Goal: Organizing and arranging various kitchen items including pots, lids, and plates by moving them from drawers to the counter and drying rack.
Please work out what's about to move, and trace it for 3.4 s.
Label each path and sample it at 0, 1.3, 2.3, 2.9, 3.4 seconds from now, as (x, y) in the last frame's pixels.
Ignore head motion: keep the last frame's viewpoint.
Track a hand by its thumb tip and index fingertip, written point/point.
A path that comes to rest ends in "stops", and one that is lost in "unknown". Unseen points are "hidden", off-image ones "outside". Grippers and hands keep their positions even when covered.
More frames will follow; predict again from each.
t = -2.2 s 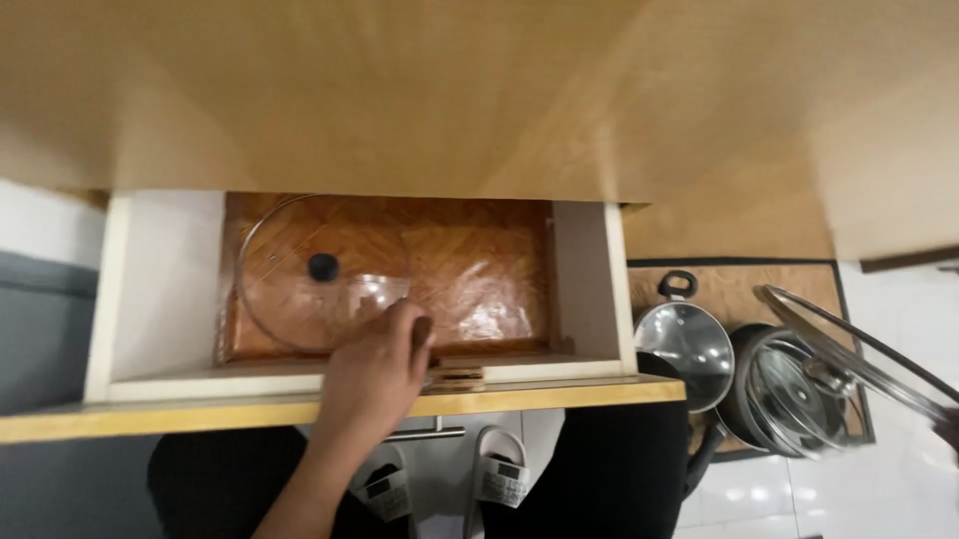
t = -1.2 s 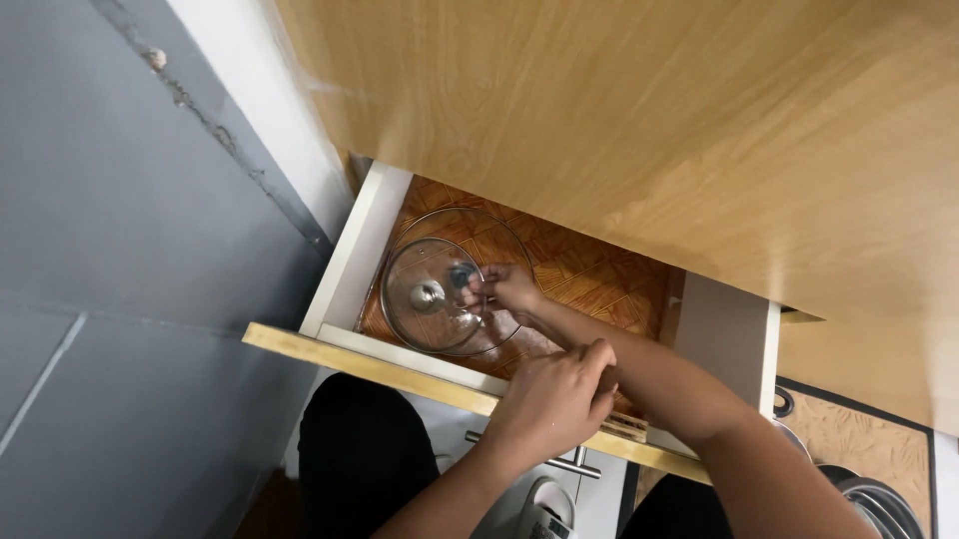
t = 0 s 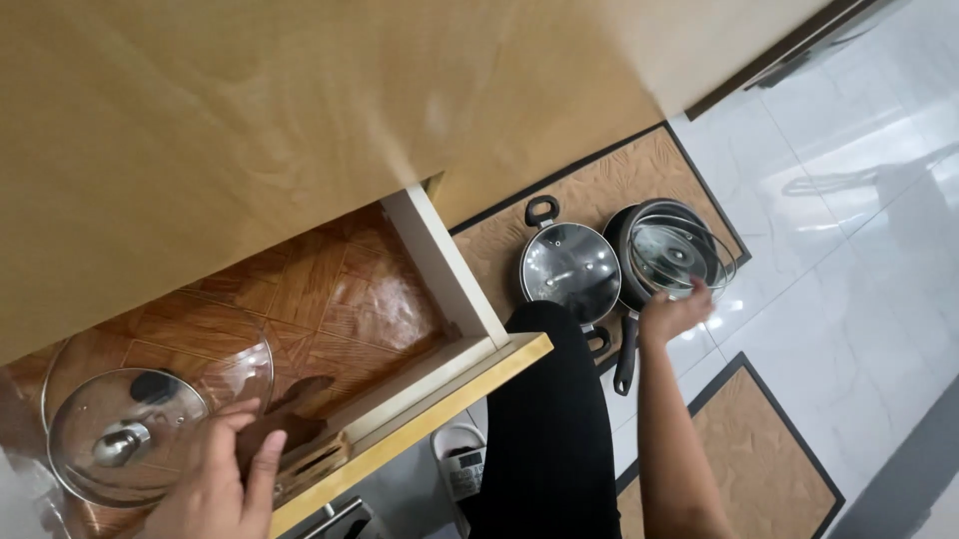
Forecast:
thin-rimmed glass lid with black knob: (680, 256) (379, 353) (87, 345) stops
brown cloth: (285, 422) (326, 432) hidden hidden (316, 417)
left hand: (275, 438)/(251, 419) (338, 464)/(328, 449) (304, 466)/(284, 460) (304, 458)/(288, 446) (320, 435)/(302, 418)
right hand: (668, 297)/(692, 279) (521, 320)/(450, 333) (156, 294)/(139, 294) (151, 311)/(172, 274) (469, 289)/(458, 292)

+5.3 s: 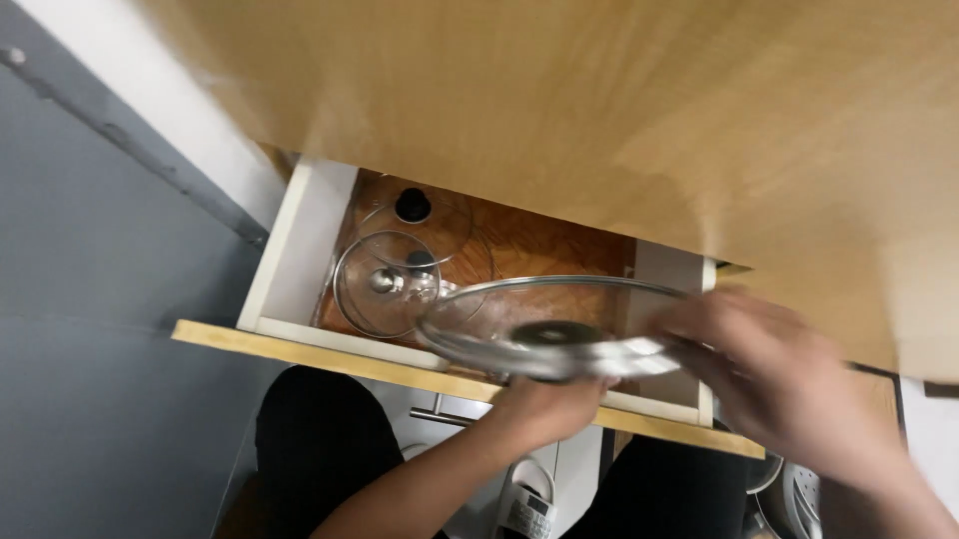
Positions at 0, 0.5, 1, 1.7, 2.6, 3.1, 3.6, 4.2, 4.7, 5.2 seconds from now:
wide-rimmed glass lid with black knob: (562, 329) (404, 278) (396, 277) stops
glass lid of the two-handled pot: (753, 407) (753, 407) (753, 407) (753, 407) (724, 439) (744, 441) (747, 376) (556, 254) (435, 185) (415, 207)
left hand: (584, 357)/(568, 357) (619, 378)/(604, 362) (600, 381)/(598, 370) (578, 396)/(572, 397) (602, 384)/(586, 371) (617, 373)/(604, 363) (627, 414)/(626, 397) (624, 401)/(613, 392) (590, 400)/(610, 385) (591, 393)/(610, 387)
right hand: (682, 349)/(667, 328) (444, 257)/(444, 252) (439, 251)/(435, 248) (584, 325)/(577, 305) (679, 462)/(704, 442) (805, 500)/(803, 493) (847, 456)/(800, 410) (596, 238)/(597, 232) (499, 175)/(499, 175) (445, 215)/(446, 199)

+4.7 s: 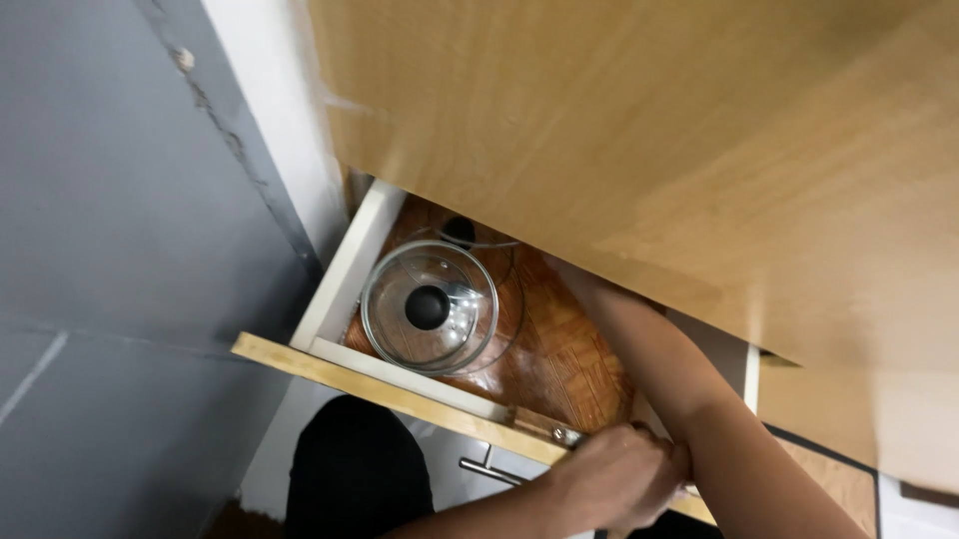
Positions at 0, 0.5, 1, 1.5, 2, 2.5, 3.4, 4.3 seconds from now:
glass lid of the two-handled pot: (482, 228) (459, 239) stops
perforated metal steamer tray: outside outside outside outside outside (735, 509) (590, 366) (577, 364)
dark gray two-handled pot: (768, 516) (768, 516) (768, 516) (768, 516) (768, 516) (768, 516) (768, 516) (716, 511)
brown cloth: hidden hidden hidden (693, 460) (686, 455) (708, 465) (705, 477) (697, 465)
left hand: (648, 486)/(668, 471) (653, 479)/(669, 474) (683, 483)/(683, 464) (687, 481)/(667, 462) (678, 475)/(660, 455) (709, 501)/(685, 488) (705, 497)/(688, 481) (686, 490)/(672, 472)
right hand: (556, 231)/(550, 230) (496, 262)/(495, 244) (756, 449)/(746, 438) outside outside unknown

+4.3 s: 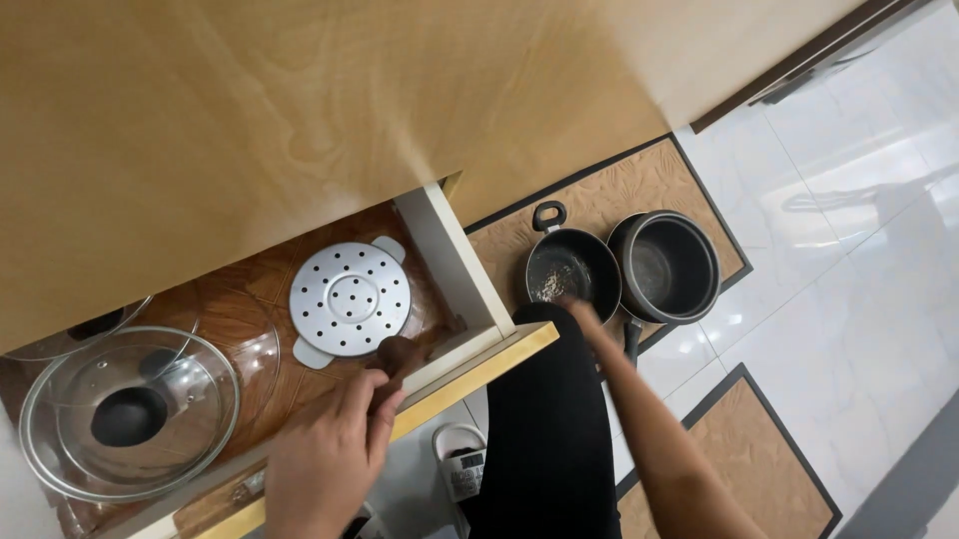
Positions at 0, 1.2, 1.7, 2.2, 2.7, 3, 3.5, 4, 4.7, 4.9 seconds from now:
dark gray two-handled pot: (571, 277) hidden (348, 377) (345, 282) (318, 250) (301, 227) (289, 233) (239, 250) (278, 244) (278, 244)
brown cloth: (399, 361) (241, 427) (205, 419) (177, 413) (177, 422) hidden hidden hidden (305, 346) (319, 378)
left hand: (397, 397)/(380, 389) (161, 440)/(187, 393) (130, 441)/(161, 407) (194, 419)/(196, 388) (186, 414)/(190, 392) (171, 420)/(179, 395) (170, 417)/(179, 392) (172, 417)/(181, 389) (270, 384)/(299, 357) (305, 380)/(325, 368)

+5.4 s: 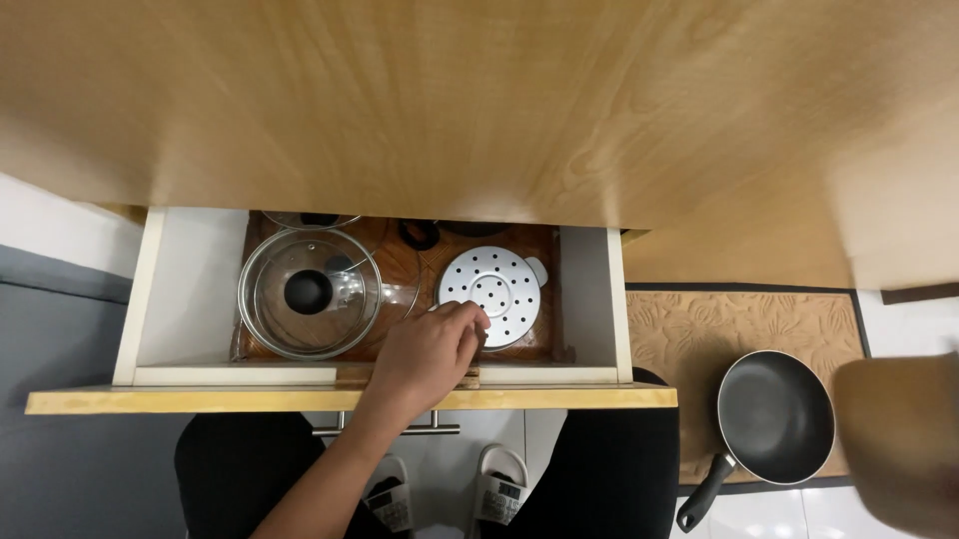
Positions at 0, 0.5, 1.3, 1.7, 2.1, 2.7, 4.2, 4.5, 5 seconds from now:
gold pot with dark interior: (756, 404) (691, 374) (445, 320) (411, 269) (426, 243) (467, 222) stops
brown cloth: (472, 338) hidden hidden hidden hidden hidden hidden hidden (538, 260)
left hand: (469, 330)/(481, 331) (364, 290)/(393, 279) (331, 333)/(339, 313) (316, 307)/(314, 308) (347, 234)/(346, 235) (404, 177)/(409, 166) (476, 335)/(474, 272) (474, 339)/(473, 277) (543, 349)/(549, 268)

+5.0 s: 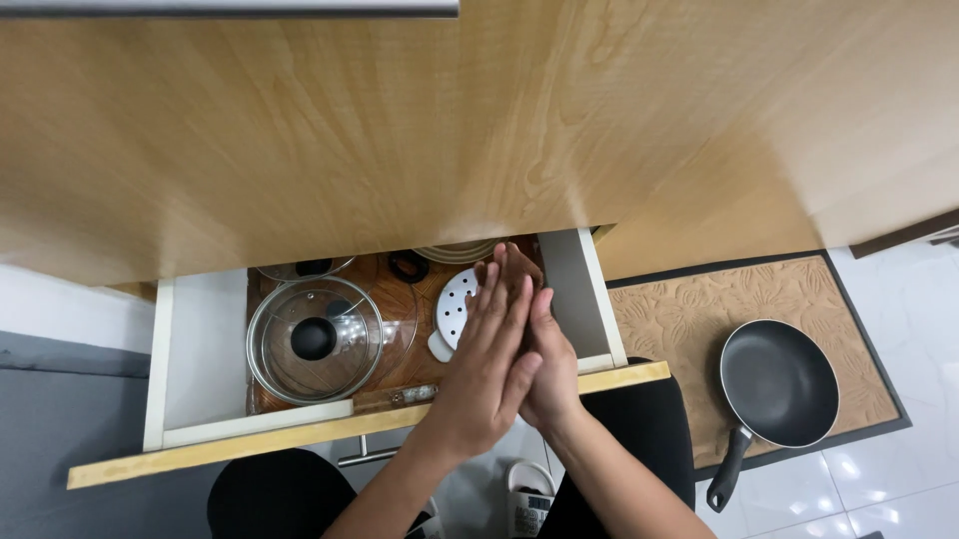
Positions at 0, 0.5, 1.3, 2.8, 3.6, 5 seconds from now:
black frying pan: (779, 383) (779, 383) (779, 383) hidden (417, 413) (335, 260)
brown cloth: (520, 274) (519, 271) (443, 306) (356, 387) hidden hidden
left hand: (538, 353)/(531, 279) (546, 369)/(535, 279) (456, 338)/(425, 287) (317, 395)/(335, 383) (275, 371)/(268, 362) (290, 384)/(293, 391)
right hand: (552, 286)/(512, 246) (570, 318)/(529, 246) (773, 354)/(812, 348) unknown

